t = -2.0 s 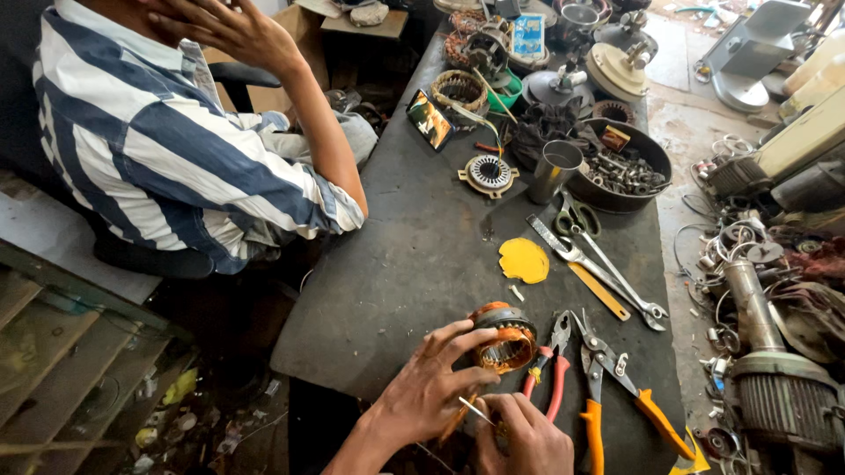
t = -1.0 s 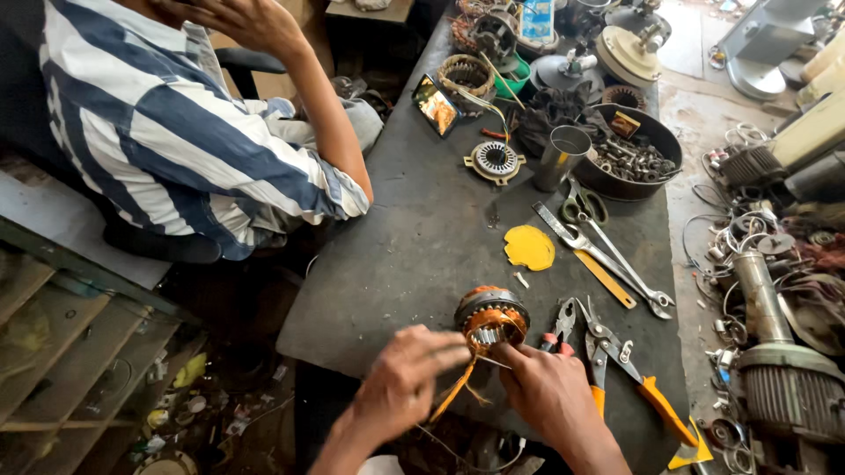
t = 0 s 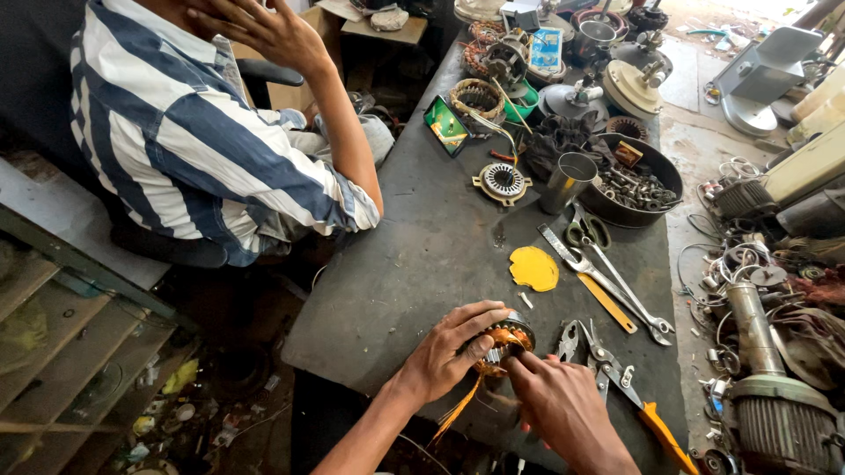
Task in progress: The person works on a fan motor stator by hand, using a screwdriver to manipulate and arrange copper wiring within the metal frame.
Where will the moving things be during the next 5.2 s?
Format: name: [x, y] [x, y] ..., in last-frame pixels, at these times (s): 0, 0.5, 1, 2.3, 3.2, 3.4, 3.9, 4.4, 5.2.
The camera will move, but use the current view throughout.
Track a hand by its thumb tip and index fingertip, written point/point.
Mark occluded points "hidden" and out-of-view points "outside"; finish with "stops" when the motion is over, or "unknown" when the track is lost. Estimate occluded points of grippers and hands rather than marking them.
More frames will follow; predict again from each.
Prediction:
copper-wound fan motor stator: [502, 342] [505, 341] [504, 344] [510, 348] [510, 356] [511, 357] [513, 361] [509, 352] [511, 351]
small yellow-handled screwdriver: [496, 369] [503, 381] [496, 377] [503, 388] [500, 396] [496, 394] [506, 404] [483, 429] [506, 387]
left hand: [493, 340]/[506, 311] [494, 340]/[506, 314] [495, 343]/[508, 318] [502, 348]/[515, 329] [506, 355]/[517, 334] [504, 353]/[518, 334] [506, 358]/[521, 335] [502, 348]/[516, 324] [502, 349]/[516, 324]
right hand: [522, 401]/[519, 375] [521, 396]/[514, 369] [513, 389]/[510, 364] [523, 399]/[495, 361] [525, 408]/[505, 377] [516, 399]/[505, 371] [522, 413]/[506, 379] [484, 443]/[482, 423] [510, 402]/[504, 379]

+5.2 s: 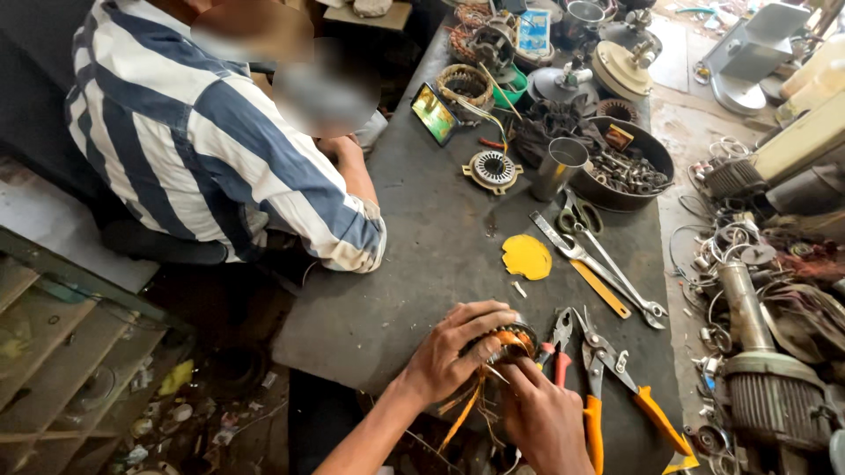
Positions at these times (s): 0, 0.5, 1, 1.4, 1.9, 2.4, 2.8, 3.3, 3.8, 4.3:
small yellow-handled screwdriver: [502, 377] [495, 372] [496, 377] [502, 380] [498, 402] [494, 399] [491, 396] [480, 459] [472, 462] [473, 459]
left hand: [497, 341]/[511, 315] [497, 343]/[511, 320] [499, 344]/[513, 322] [502, 347]/[515, 322] [499, 335]/[513, 312] [499, 334]/[513, 309] [498, 333]/[511, 309] [502, 338]/[515, 314] [466, 392]/[472, 360] [462, 404]/[463, 392]
right hand: [506, 392]/[499, 369] [500, 389]/[502, 360] [503, 389]/[507, 363] [506, 398]/[506, 363] [497, 400]/[494, 383] [536, 421]/[546, 407] [497, 397]/[488, 357] [485, 439]/[480, 403] [481, 447]/[472, 411] [485, 446]/[473, 412]

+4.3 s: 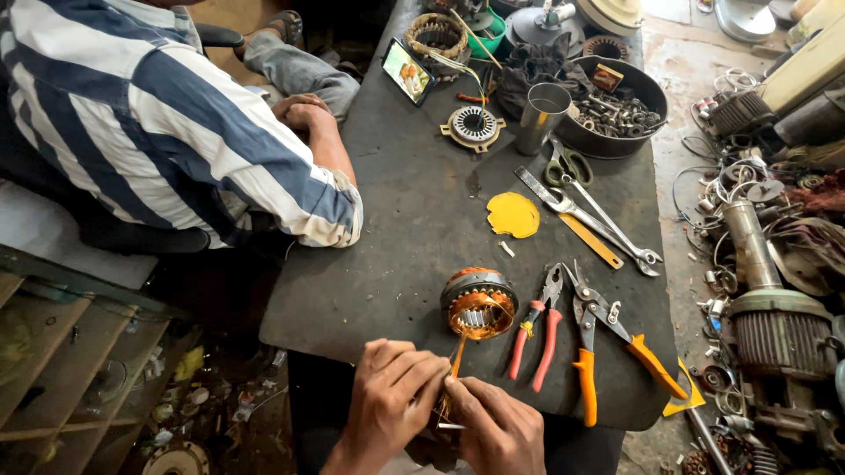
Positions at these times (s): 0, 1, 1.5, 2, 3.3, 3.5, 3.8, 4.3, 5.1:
small yellow-handled screwdriver: [456, 426] [457, 416] [488, 363] [518, 313] [516, 321] [516, 323] [515, 323] [517, 325] [516, 363]
left hand: [441, 373]/[440, 362] [450, 396]/[458, 355] [470, 376]/[469, 379] [482, 402]/[462, 416] [511, 399]/[465, 410] [483, 420]/[456, 418] [396, 380]/[401, 354] [518, 418]/[472, 425] [456, 304]/[476, 272]
right hand: [469, 413]/[453, 380] [466, 403]/[451, 376] [505, 372]/[505, 365] [491, 315]/[495, 278] [489, 317]/[494, 282] [489, 317]/[495, 282] [490, 317]/[494, 282] [491, 317]/[494, 282] [502, 356]/[502, 335]

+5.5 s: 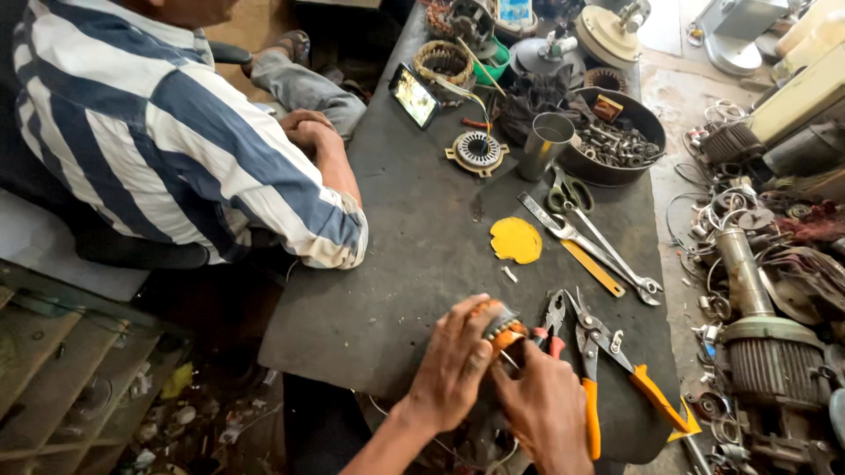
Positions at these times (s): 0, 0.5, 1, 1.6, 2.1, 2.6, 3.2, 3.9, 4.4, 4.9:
copper-wound fan motor stator: [498, 331] [512, 337] [511, 338] [512, 341] [513, 344] [517, 349] [513, 342] [498, 337] [508, 339] [501, 334]
small yellow-handled screwdriver: [512, 363] hidden hidden hidden hidden [531, 386] [521, 379] [523, 427] [459, 460] [492, 398]
left hand: [483, 341]/[494, 302] [515, 360]/[517, 315] [515, 362]/[519, 318] [517, 367]/[519, 323] [510, 368]/[518, 331] [511, 366]/[520, 333] [506, 357]/[516, 326] [475, 326]/[497, 306] [488, 343]/[507, 327] [483, 338]/[504, 319]
right hand: [491, 355]/[517, 356] [506, 355]/[517, 352] [502, 359]/[513, 355] [509, 367]/[517, 357] [500, 365]/[512, 359] [509, 369]/[515, 348] [505, 359]/[515, 351] [504, 411]/[505, 402] [477, 446]/[477, 433] [505, 402]/[492, 365]

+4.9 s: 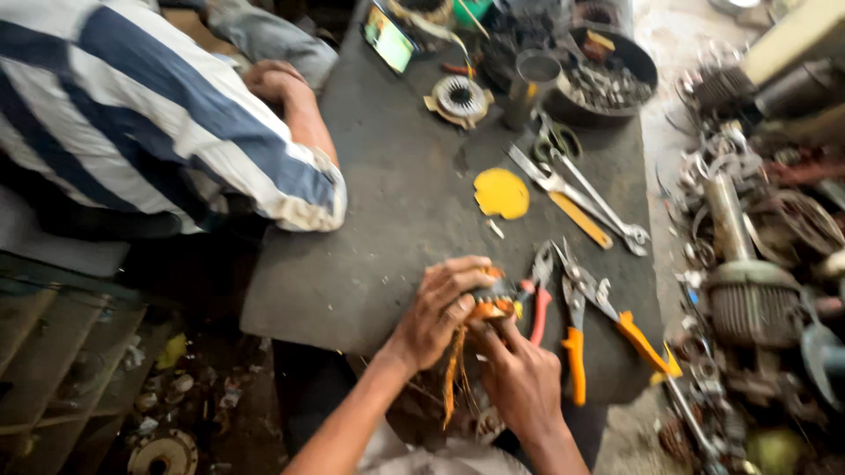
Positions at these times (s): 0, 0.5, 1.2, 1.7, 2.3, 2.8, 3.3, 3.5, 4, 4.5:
small yellow-handled screwdriver: [479, 359] [487, 355] [498, 350] [498, 354] [499, 358] [514, 322] [524, 330] [518, 329] [516, 334] [508, 335]
left hand: [467, 299]/[489, 280] [469, 299]/[489, 282] [479, 283]/[495, 268] [492, 278]/[504, 269] [475, 269]/[491, 256] [474, 271]/[493, 257] [473, 270]/[491, 255] [476, 270]/[492, 255] [479, 269]/[496, 255] [483, 270]/[499, 257]
right hand: [492, 362]/[478, 327] [493, 357]/[478, 333] [508, 344]/[502, 316] [497, 343]/[498, 317] [492, 337]/[495, 308] [506, 340]/[525, 330] [520, 337]/[517, 312] [512, 330]/[509, 306] [500, 317]/[505, 305] [495, 316]/[503, 316]

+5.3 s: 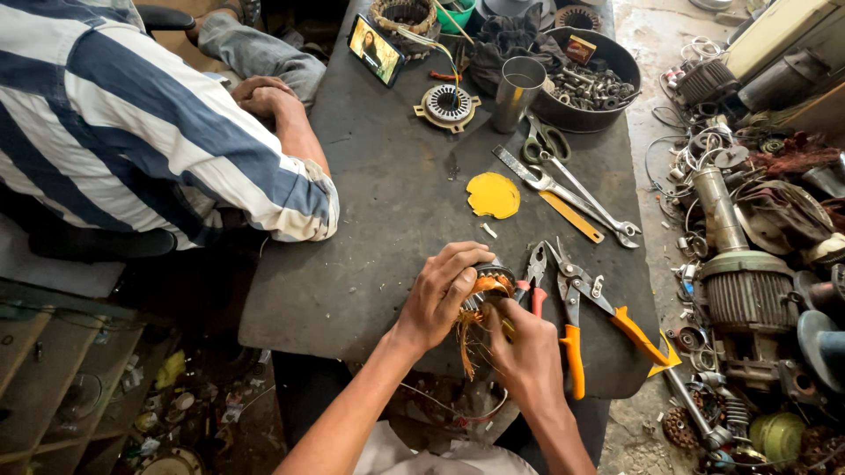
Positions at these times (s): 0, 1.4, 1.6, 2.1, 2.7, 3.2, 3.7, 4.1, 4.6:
small yellow-handled screwdriver: [506, 326] [482, 308] [479, 306] [480, 310] [482, 316] [480, 332] [489, 326] [489, 362] hidden
right hand: [489, 310]/[492, 301] [478, 319]/[494, 318] [485, 321]/[498, 318] [486, 322]/[498, 317] [483, 323]/[496, 314] [479, 337]/[488, 299] [486, 328]/[485, 310] [484, 351]/[476, 330] [478, 421]/[468, 388]

